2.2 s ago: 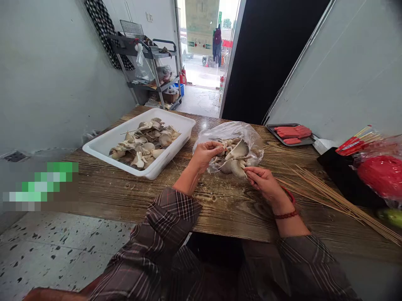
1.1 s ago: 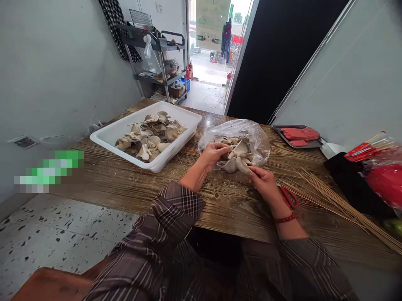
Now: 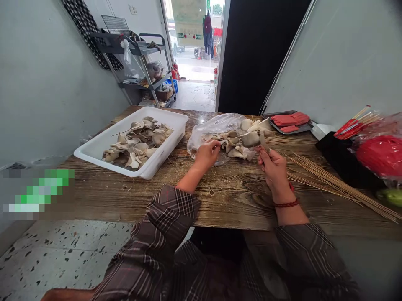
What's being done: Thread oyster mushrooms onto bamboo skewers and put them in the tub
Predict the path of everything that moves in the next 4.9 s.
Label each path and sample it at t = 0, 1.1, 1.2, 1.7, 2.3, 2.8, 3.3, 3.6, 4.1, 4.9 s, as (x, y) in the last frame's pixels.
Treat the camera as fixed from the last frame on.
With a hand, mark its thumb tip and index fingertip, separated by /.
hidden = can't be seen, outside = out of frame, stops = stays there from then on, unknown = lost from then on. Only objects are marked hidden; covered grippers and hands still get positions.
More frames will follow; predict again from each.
bamboo skewer loaded with mushrooms: (254, 135) (246, 139) (243, 142) (231, 153) (232, 153) (230, 154) (231, 153) (230, 153) (227, 153) (226, 154)
grey-capped oyster mushroom: (223, 144) (221, 142) (216, 141) (215, 139) (219, 136) stops
left hand: (219, 148)/(223, 148) (223, 144)/(217, 140) (219, 141)/(213, 135) (215, 138)/(207, 137) (219, 140)/(212, 138) (218, 141)/(211, 138) (219, 141)/(212, 138) (220, 144)/(215, 140) (219, 138)/(213, 141) (218, 140)/(211, 141)
right hand: (260, 149)/(255, 151) (254, 153)/(249, 155) (251, 155)/(246, 157) (241, 163)/(237, 164) (242, 162)/(237, 163) (242, 163)/(238, 165) stops

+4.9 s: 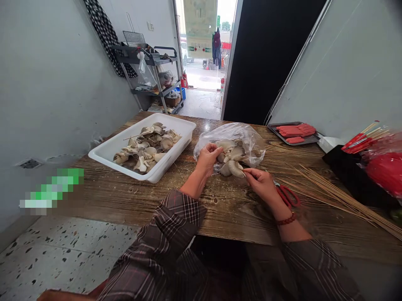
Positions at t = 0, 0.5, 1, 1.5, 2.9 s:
right hand: (244, 172)/(241, 174) (243, 172)/(240, 173) (243, 173)/(239, 173) (240, 172)/(236, 172) (238, 171)/(234, 169)

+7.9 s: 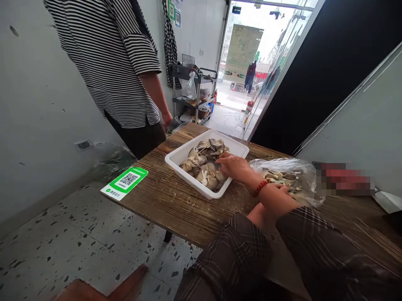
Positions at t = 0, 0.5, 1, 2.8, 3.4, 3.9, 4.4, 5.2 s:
bamboo skewer loaded with mushrooms: (215, 151) (220, 148) (215, 151) (219, 144) stops
right hand: (221, 168)/(216, 165) (228, 151)/(222, 151) (219, 165)/(213, 160) (288, 169)/(280, 158) (353, 223)/(341, 218) (363, 237)/(357, 237) (387, 234)/(376, 227) unknown

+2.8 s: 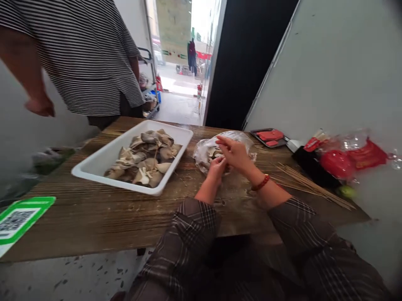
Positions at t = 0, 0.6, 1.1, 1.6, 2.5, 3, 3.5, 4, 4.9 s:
right hand: (220, 145)/(215, 138) (274, 171)/(268, 170) (281, 177)/(278, 179) (289, 170)/(284, 168) unknown

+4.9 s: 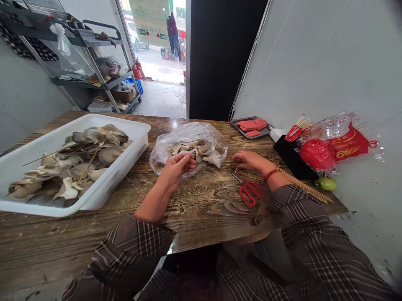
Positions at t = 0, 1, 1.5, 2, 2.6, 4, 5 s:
clear plastic bag of mushrooms: (189, 148) (189, 148) (189, 148) (189, 148) (189, 148) (187, 151) (180, 141)
bare bamboo skewer: (239, 164) (269, 154) (265, 162) (261, 169) (240, 165) (217, 154) (210, 116)
left hand: (193, 156)/(194, 156) (191, 156)/(192, 158) (194, 161)/(194, 167) (187, 158)/(190, 160) (188, 157)/(189, 159) (172, 152)/(173, 150) (176, 154)/(175, 154)
right hand: (240, 165)/(235, 163) (257, 160)/(251, 159) unknown

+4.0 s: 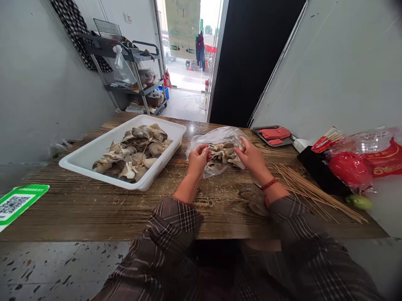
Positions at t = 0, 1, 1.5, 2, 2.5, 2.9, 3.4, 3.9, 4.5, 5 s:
clear plastic bag of mushrooms: (219, 150) (212, 140) (224, 148) stops
bare bamboo skewer: (246, 155) (245, 120) (270, 165) (237, 186) (243, 186) (240, 177) (235, 178) (233, 177) stops
white-stemmed oyster mushroom: hidden (209, 181) (209, 181) (209, 181) (212, 172) (214, 162) (215, 158) (213, 155) (213, 159) (214, 159)
left hand: (209, 148)/(209, 147) (210, 151)/(209, 151) (205, 149)/(206, 147) (209, 161)/(211, 159) (208, 174)/(211, 171) (216, 159)/(211, 158) (216, 161)/(210, 159) (210, 153)/(207, 157) (213, 158)/(208, 158) (214, 158)/(207, 156)
right hand: (235, 148)/(239, 140) (234, 115)/(232, 122) (257, 140)/(258, 140) (224, 168)/(221, 167) (232, 159)/(229, 160) (229, 164)/(223, 166) (224, 169)/(216, 165) (222, 170)/(216, 168) stops

